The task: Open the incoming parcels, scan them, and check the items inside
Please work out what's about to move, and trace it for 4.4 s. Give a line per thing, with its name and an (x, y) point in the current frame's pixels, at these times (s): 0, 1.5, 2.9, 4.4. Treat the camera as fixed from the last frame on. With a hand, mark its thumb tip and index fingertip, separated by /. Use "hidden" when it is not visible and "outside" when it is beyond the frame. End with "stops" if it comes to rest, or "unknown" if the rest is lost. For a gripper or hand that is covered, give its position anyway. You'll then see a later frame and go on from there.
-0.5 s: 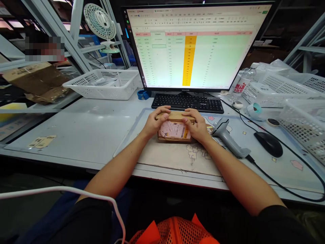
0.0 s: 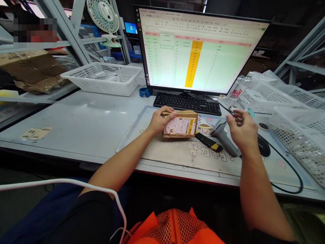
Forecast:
gray handheld barcode scanner: (225, 138) (220, 129) (235, 126) (235, 126)
left hand: (177, 114)/(172, 115) (176, 116)/(174, 115) (174, 115)/(174, 113) (174, 125)/(171, 107)
right hand: (223, 118)/(228, 112) (215, 130)/(223, 125) (195, 115)/(200, 107) (195, 120)/(196, 116)

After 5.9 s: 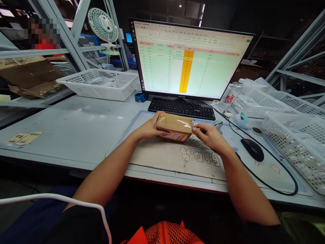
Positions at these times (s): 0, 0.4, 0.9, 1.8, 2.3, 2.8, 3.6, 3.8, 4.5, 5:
small cardboard box with pink label: (174, 127) (171, 120) (165, 123) (168, 126) (161, 124) (150, 151) (150, 151) (152, 151) (153, 152) (154, 152)
black and yellow utility knife: (202, 131) (208, 143) (206, 142) (206, 148) (205, 152) (164, 131) (172, 122) (215, 130) (221, 155) (221, 155)
left hand: (169, 135)/(166, 114) (167, 128)/(162, 104) (167, 131)/(169, 112) (168, 133)/(171, 117) (163, 133)/(160, 114) (142, 166)/(137, 135) (141, 163)/(138, 136) (141, 162)/(138, 135) (148, 158)/(149, 144) (148, 158)/(149, 147)
right hand: (193, 129)/(192, 134) (194, 126)/(193, 132) (196, 121)/(198, 130) (182, 122)/(183, 122) (185, 129)/(188, 132) (140, 141)/(143, 140) (158, 137)/(157, 140) (186, 137)/(187, 139) (154, 126)/(151, 126) (148, 135)/(151, 139)

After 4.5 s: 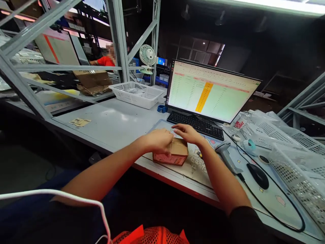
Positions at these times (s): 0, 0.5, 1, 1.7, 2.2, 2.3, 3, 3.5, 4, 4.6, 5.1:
black and yellow utility knife: (200, 155) (200, 155) (200, 155) (200, 155) (200, 155) (200, 155) (200, 155) (200, 155) (208, 159) (165, 133) (166, 136)
left hand: (168, 155)/(170, 145) (169, 155)/(170, 147) (163, 153)/(166, 144) (165, 156)/(167, 145) (163, 152)/(159, 140) (165, 152)/(159, 140) (166, 151)/(155, 145) (164, 141)/(157, 145) (160, 140)/(162, 139) (160, 142)/(163, 135) (160, 141)/(162, 136)
right hand: (175, 133)/(172, 132) (168, 138)/(169, 143) (168, 137)/(173, 144) (169, 139)/(174, 145) (170, 136)/(175, 143) (170, 136)/(174, 143) (168, 139)/(175, 145) (169, 135)/(175, 141) (210, 162)/(207, 154) (169, 135)/(165, 132) (169, 137)/(167, 137)

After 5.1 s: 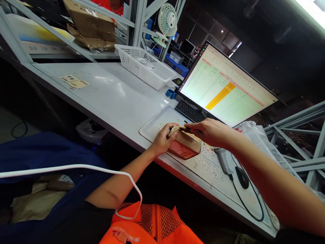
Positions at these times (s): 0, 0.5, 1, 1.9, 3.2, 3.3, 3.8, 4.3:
small cardboard box with pink label: (184, 144) (184, 143) (186, 144) (186, 136) (191, 138) (190, 138) (188, 138) (191, 139)
black and yellow utility knife: (194, 131) (216, 144) (209, 159) (215, 164) stops
left hand: (177, 132)/(178, 127) (177, 132)/(178, 127) (181, 134)/(179, 126) (188, 120)/(189, 117) (202, 120)/(194, 122) (201, 126)/(193, 125) (187, 127)/(187, 123) (192, 141)/(188, 136)
right hand: (190, 131)/(184, 129) (214, 143)/(207, 141) (206, 151)/(203, 144) (195, 117)/(188, 116) (202, 119)/(194, 123) (201, 119)/(193, 123) (201, 119)/(193, 124) (199, 119)/(190, 121)

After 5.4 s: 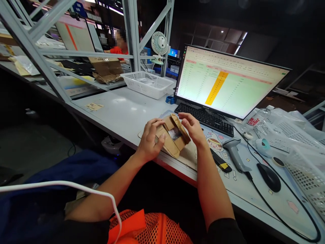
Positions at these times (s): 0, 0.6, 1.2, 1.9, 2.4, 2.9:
small cardboard box with pink label: (172, 136) (165, 137) (162, 139) (155, 136) stops
round white item in clear wrap: (173, 134) (173, 134) (173, 134) (151, 131) (154, 129) hidden
left hand: (163, 134)/(164, 123) (153, 150)/(151, 139) (164, 132)/(165, 135) (148, 134)/(143, 131) (145, 134)/(148, 132) unknown
right hand: (180, 120)/(177, 116) (174, 119)/(175, 124) (178, 119)/(180, 115) (179, 123)/(178, 130) (170, 127)/(173, 129) (172, 134)/(171, 125)

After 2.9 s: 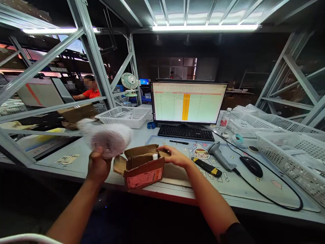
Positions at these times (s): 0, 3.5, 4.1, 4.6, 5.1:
round white item in clear wrap: hidden (146, 149) (147, 151) (156, 149) (165, 152)
small bottle with white cap: (155, 157) hidden (185, 139) (186, 140) (187, 142)
right hand: (159, 161)/(156, 151) (191, 159)/(190, 148) (179, 141)/(182, 141) (184, 138)/(185, 133) (173, 150)/(173, 140)

